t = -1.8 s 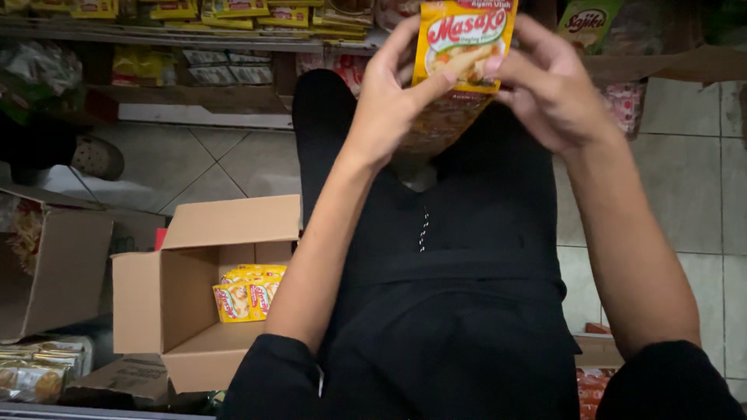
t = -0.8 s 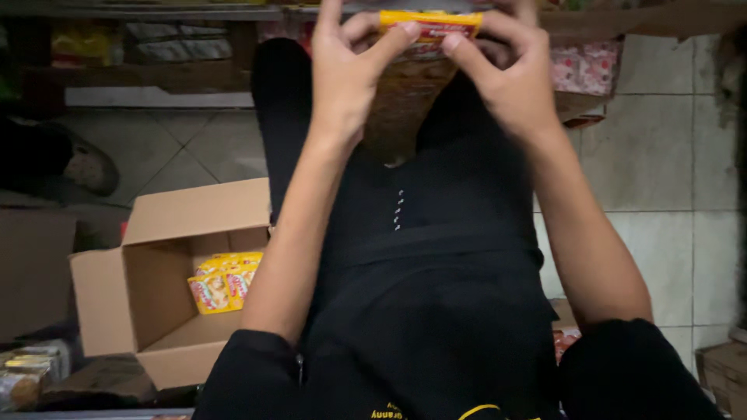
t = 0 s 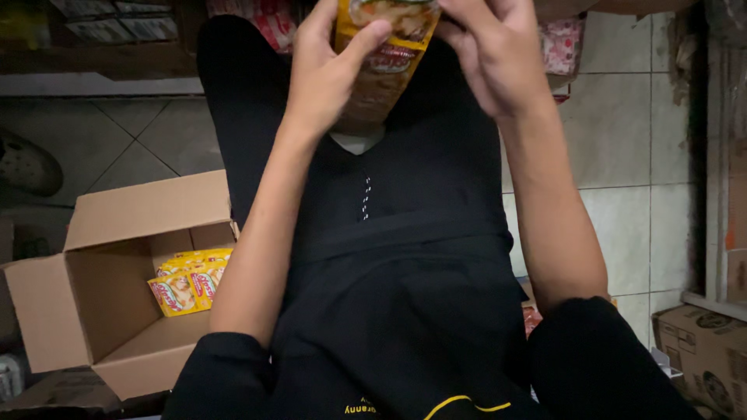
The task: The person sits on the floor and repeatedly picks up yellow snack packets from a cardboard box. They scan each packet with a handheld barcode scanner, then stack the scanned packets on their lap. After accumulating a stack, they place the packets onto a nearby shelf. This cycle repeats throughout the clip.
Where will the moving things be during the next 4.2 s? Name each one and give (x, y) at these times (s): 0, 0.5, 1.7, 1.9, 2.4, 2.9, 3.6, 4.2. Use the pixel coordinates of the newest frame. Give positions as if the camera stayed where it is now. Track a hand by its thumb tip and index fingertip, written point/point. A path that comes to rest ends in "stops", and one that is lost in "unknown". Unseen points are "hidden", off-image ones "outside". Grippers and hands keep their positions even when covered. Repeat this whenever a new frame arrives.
strip of yellow Masako packets: (383, 47) (376, 29) (374, 51) (372, 53) (347, 42) (367, 67) outside hidden
left hand: (383, 25)/outside outside/(360, 1) (383, 32)/outside (366, 29)/(352, 6) (333, 10)/outside (359, 34)/outside outside unknown
right hand: outside (376, 75)/(385, 26) (439, 0)/outside (439, 3)/(432, 4) (408, 63)/(356, 75) (394, 44)/outside outside unknown

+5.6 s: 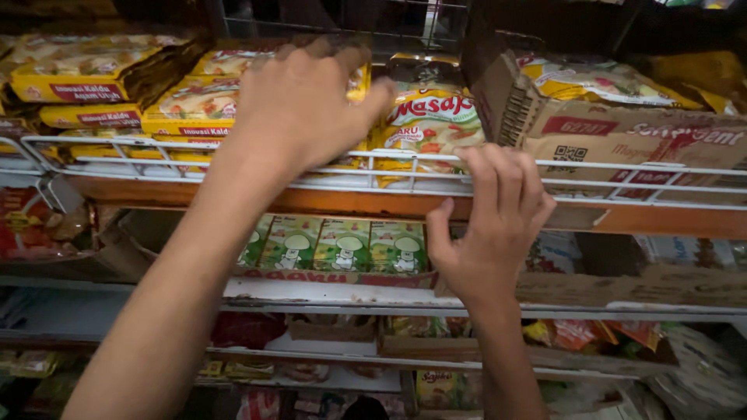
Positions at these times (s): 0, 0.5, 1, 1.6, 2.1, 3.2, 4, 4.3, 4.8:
strip of yellow Masako packets: (333, 91) (320, 104) hidden hidden hidden hidden hidden hidden hidden
left hand: (385, 90)/(359, 59) (362, 105)/(345, 79) (306, 301)/(302, 294) outside outside outside outside outside outside
right hand: (447, 206)/(467, 158) (443, 211)/(465, 167) (413, 297)/(443, 259) outside outside outside outside outside outside

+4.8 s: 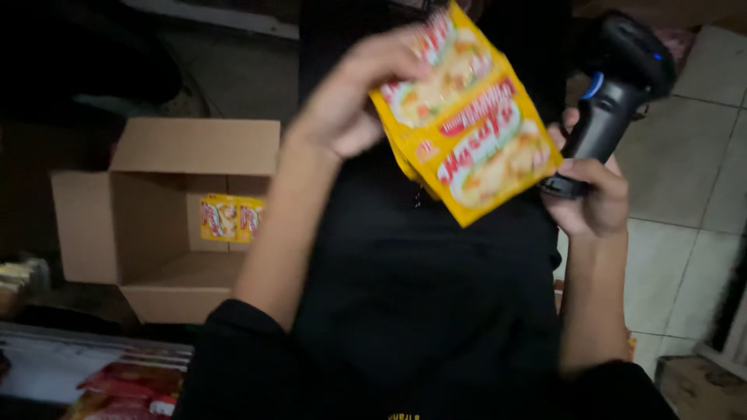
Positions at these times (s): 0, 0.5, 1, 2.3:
strip of yellow Masako packets: (465, 114) (513, 111) (543, 129) (525, 123)
black handheld barcode scanner: (607, 99) (599, 100) (633, 124) (647, 123)
left hand: (422, 68)/(451, 48) (485, 60)/(479, 32) (517, 200)/(561, 92) (538, 87)/(536, 86)
right hand: (567, 168)/(569, 127) (564, 150)/(555, 116) (582, 170)/(582, 142) (613, 155)/(630, 96)

